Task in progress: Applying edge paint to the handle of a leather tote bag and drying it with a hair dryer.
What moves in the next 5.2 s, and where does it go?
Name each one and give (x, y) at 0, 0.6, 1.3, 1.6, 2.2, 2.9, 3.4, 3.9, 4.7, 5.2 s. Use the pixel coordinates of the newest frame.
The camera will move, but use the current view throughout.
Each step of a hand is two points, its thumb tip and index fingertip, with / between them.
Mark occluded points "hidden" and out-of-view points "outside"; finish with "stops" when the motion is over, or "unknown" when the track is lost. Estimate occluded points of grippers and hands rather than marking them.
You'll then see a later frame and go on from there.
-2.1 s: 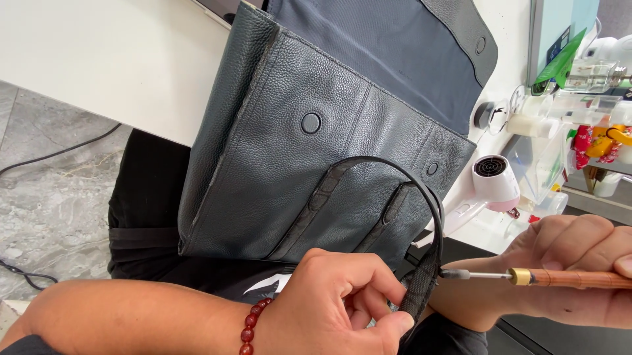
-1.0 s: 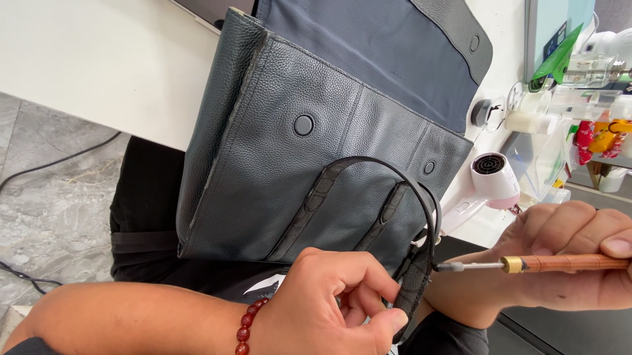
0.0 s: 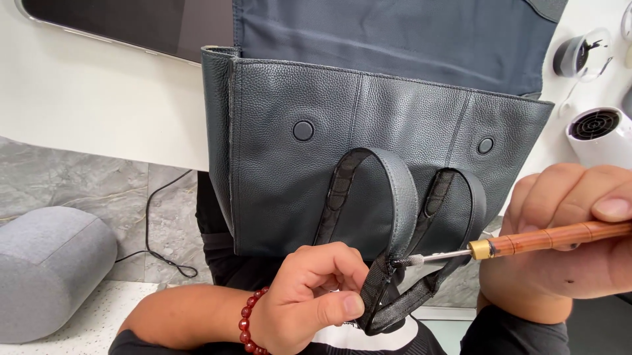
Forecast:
wooden-handled edge paint applicator: (523, 243) (531, 239) hidden hidden outside (596, 251) (586, 249) (588, 249) (596, 249) (600, 250)
left hand: (354, 301)/(361, 294) (364, 305)/(371, 296) (518, 272)/(498, 273) (523, 269)/(505, 271) (501, 278)/(482, 271) (451, 304)/(439, 287) (449, 305)/(431, 290) (450, 306)/(436, 292) stops
right hand: outside/(594, 218) outside/(612, 214) outside outside outside outside outside stops

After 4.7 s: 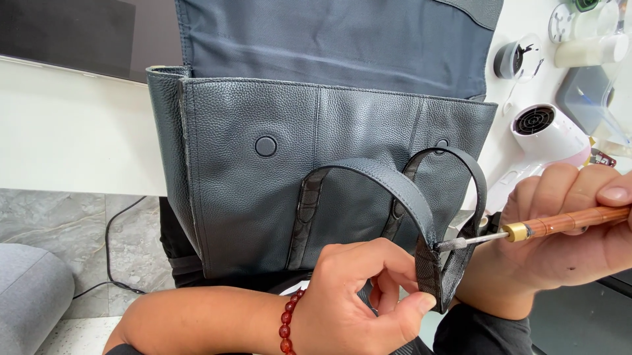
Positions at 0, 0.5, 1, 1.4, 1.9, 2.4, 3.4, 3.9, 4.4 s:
dark leather tote bag: (328, 155) (327, 153) (323, 152) (316, 152) stops
wooden-handled edge paint applicator: (545, 227) (548, 227) (559, 229) (571, 222) (572, 224) (571, 218) (563, 214) (565, 211) (567, 208)
right hand: outside/(591, 212) outside/(593, 213) outside/(600, 216) outside/(607, 220) outside/(610, 215) outside/(603, 216) outside/(600, 198) stops

